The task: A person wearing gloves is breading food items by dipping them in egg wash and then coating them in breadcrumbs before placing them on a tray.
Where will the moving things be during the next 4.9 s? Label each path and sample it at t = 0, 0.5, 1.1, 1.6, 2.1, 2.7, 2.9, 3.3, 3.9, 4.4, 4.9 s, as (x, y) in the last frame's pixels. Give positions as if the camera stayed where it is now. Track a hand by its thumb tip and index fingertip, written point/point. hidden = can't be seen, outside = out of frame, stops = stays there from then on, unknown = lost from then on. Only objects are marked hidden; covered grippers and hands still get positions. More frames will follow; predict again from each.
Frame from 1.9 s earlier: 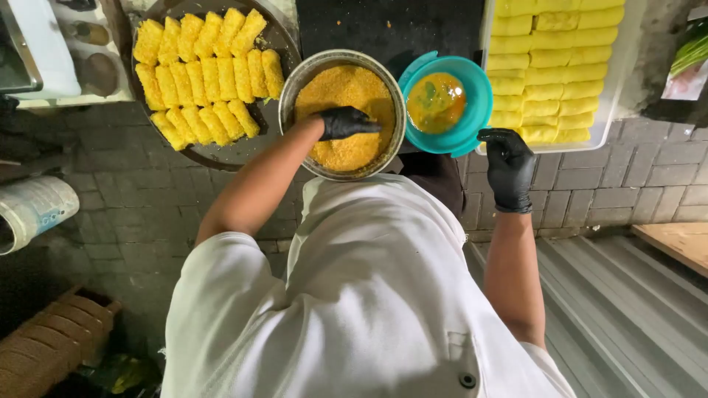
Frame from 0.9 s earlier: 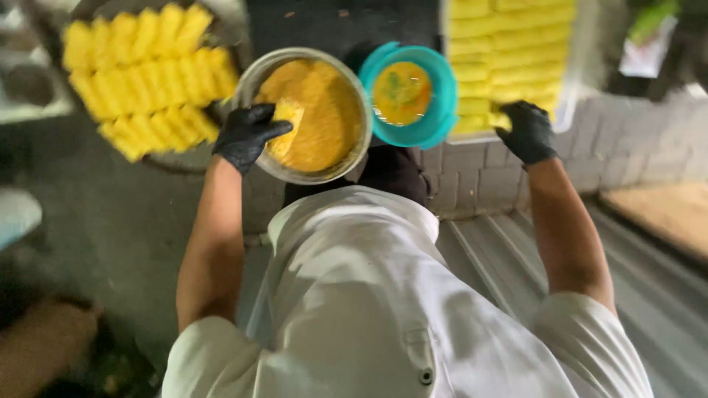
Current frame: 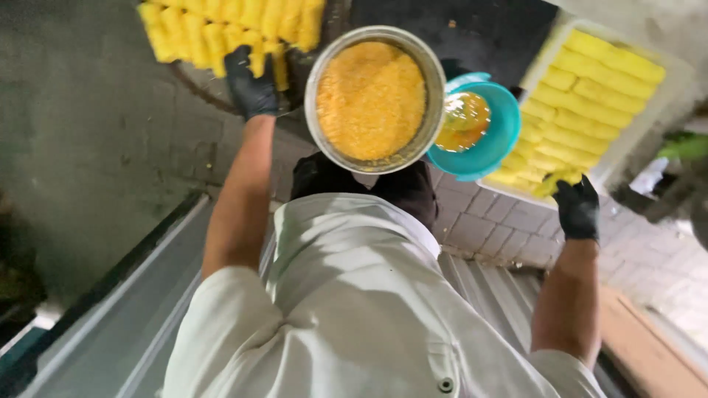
yellow rolled crepe: (559, 180) (453, 115) (461, 116) (460, 142) (456, 139) (441, 117) (455, 140) (454, 130) (370, 134) hidden hidden
left hand: (253, 55)/(250, 48) (384, 106)/(384, 74) (373, 108)/(372, 78) (376, 107)/(374, 78) (382, 102)/(376, 74) (383, 104)/(378, 76) (383, 105)/(378, 77) (380, 98)/(376, 73) (411, 85)/(414, 67) (365, 153)/(394, 143) (406, 143)/(395, 119)
right hand: (555, 181)/(557, 171) (450, 124)/(462, 109) (465, 127)/(478, 108) (460, 135)/(460, 120) (473, 139)/(471, 131) (431, 129)/(449, 113) (450, 143)/(455, 129) (449, 135)/(456, 119) (380, 161)/(373, 152) (548, 174)/(552, 171) (508, 144)/(527, 116)

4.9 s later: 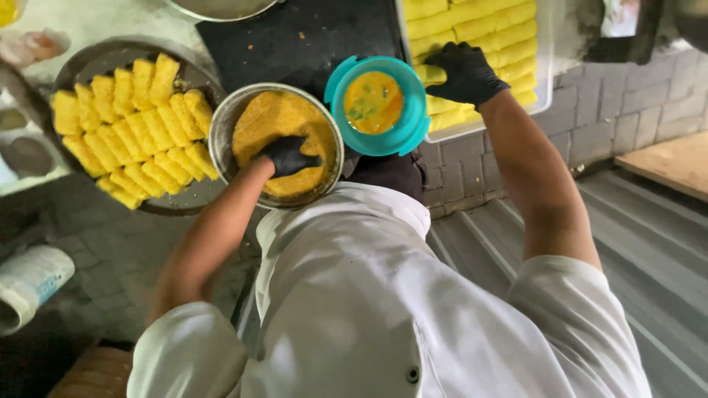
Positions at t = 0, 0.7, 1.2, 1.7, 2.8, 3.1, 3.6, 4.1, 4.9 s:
yellow rolled crepe: hidden hidden (308, 142) hidden (301, 124) (301, 124) (286, 143) (267, 165) (191, 146)
yellow rolled crepe: (431, 75) (476, 63) (408, 123) (410, 133) (385, 112) (375, 116) (377, 109) (369, 99) (370, 87)
left hand: (323, 157)/(311, 139) (305, 134)/(290, 102) (320, 149)/(305, 134) (325, 170)/(308, 129) (296, 132)/(296, 109) (291, 127)/(298, 108) (316, 142)/(300, 116) (280, 164)/(265, 146) (205, 141)/(186, 143)
right hand: (428, 92)/(428, 56) (478, 65)/(470, 51) (396, 133)/(390, 114) (397, 139)/(396, 117) (376, 124)/(380, 107) (366, 125)/(372, 101) (370, 118)/(376, 97) (370, 110)/(373, 88) (362, 97)/(373, 82)

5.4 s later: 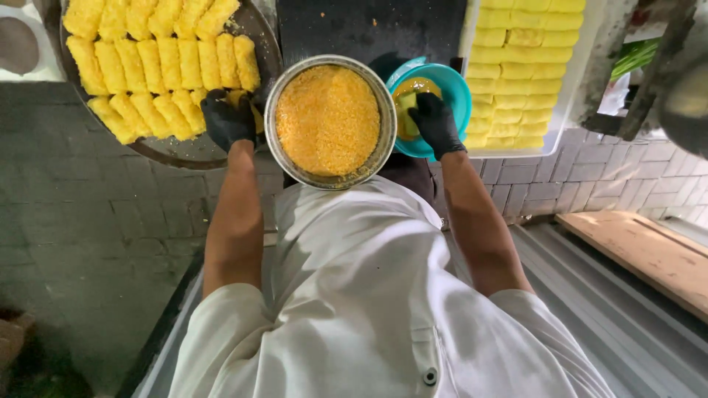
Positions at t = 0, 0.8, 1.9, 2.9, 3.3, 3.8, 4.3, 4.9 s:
yellow rolled crepe: (407, 113) (419, 100) (431, 112) (336, 135) hidden hidden hidden hidden
left hand: (242, 95)/(222, 92) (346, 127)/(344, 114) (335, 120)/(328, 105) (375, 78)/(368, 60) (365, 129)/(366, 122) (314, 143)/(327, 121) (356, 149)/(339, 112) (332, 115)/(326, 78)
right hand: (408, 107)/(417, 94) (429, 102)/(435, 87) (418, 125)/(421, 100) (381, 148)/(378, 141) (433, 150)/(429, 152) (467, 133)/(464, 127) (471, 126)/(481, 101) (484, 122)/(489, 102)

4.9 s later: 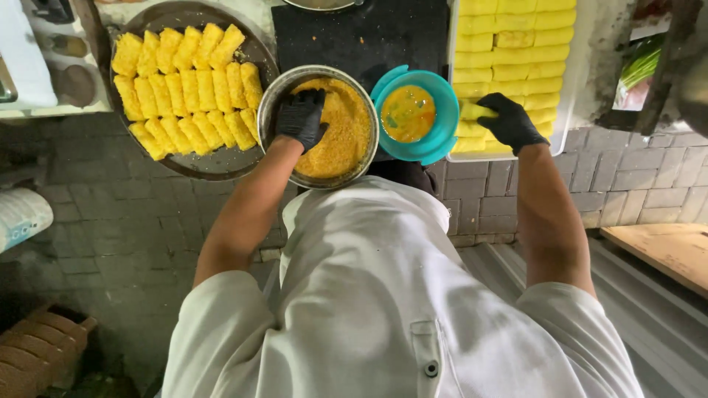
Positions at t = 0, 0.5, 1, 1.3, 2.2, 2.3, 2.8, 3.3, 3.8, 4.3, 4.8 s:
yellow rolled crepe: hidden (306, 125) (177, 162) (185, 166) (120, 93) (128, 97) stops
yellow rolled crepe: (476, 112) (419, 102) (415, 100) (416, 102) (417, 109) (419, 112) (415, 122) (402, 121) (330, 139) (338, 133) (346, 126)
left hand: (328, 125)/(322, 92) (317, 131)/(304, 115) (178, 152)/(175, 157) (184, 156)/(186, 161) (130, 97)/(102, 92) (123, 100)/(114, 95) (328, 118)/(326, 93) (336, 84)/(338, 77) (355, 118)/(358, 116) (355, 152)/(355, 124) (363, 136)/(352, 125)
right hand: (477, 121)/(481, 101) (414, 112)/(420, 95) (405, 108)/(406, 93) (395, 118)/(408, 102) (407, 115)/(410, 103) (413, 118)/(413, 112) (405, 130)/(407, 109) (391, 128)/(397, 105) (401, 143)/(399, 140) (487, 128)/(490, 104) (466, 140)/(469, 124)

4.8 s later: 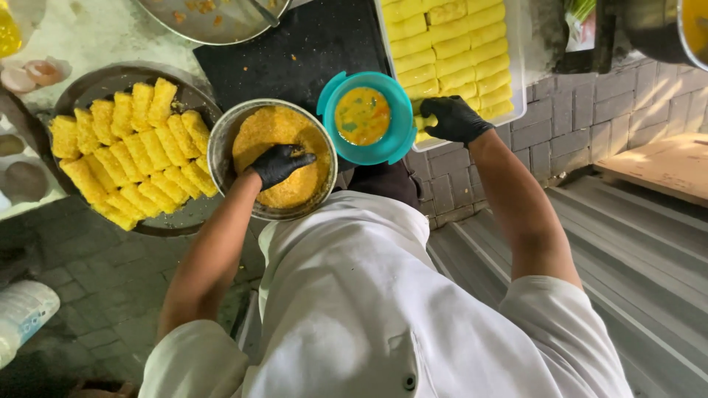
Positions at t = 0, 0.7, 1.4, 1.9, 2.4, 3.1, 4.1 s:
yellow rolled crepe: (299, 153) (280, 120) (111, 157) (87, 168) stops
yellow rolled crepe: (426, 122) (358, 106) (350, 113) (346, 117) (353, 122) (337, 134) hidden
left hand: (317, 159)/(305, 148) (287, 130)/(272, 114) (111, 157)/(95, 161) (109, 164)/(84, 168) (281, 148)/(274, 129) (267, 107)/(270, 98) (309, 174)/(303, 140)
right hand: (425, 130)/(424, 114) (366, 119)/(368, 95) (348, 120)/(348, 99) (347, 125)/(344, 102) (352, 128)/(352, 109) (340, 147)/(339, 123) (420, 135)/(419, 115)

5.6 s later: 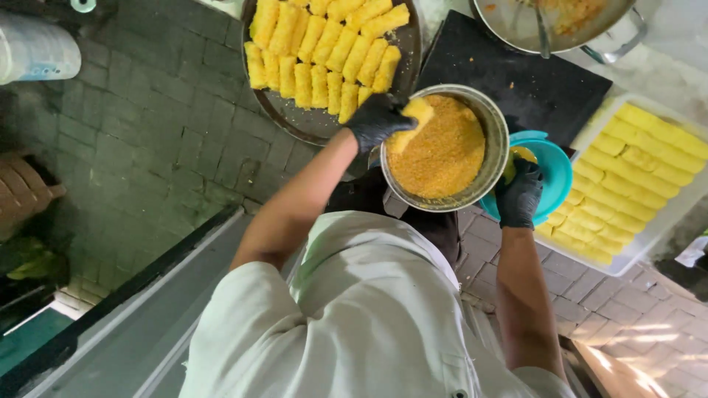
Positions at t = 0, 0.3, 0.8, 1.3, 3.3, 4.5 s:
yellow rolled crepe: (409, 124) (306, 27) (305, 35) stops
yellow rolled crepe: (512, 168) (508, 182) (509, 189) (534, 187) hidden hidden
left hand: (417, 122)/(410, 107) (306, 33)/(295, 29) (328, 27)/(324, 22) (456, 136)/(463, 115) (451, 160)/(442, 123) (453, 144)/(446, 121)
right hand: (497, 178)/(517, 161) (503, 174)/(513, 165) (506, 198)/(512, 179) (525, 191)/(544, 180) (623, 256)/(608, 255) (638, 158)/(631, 146)

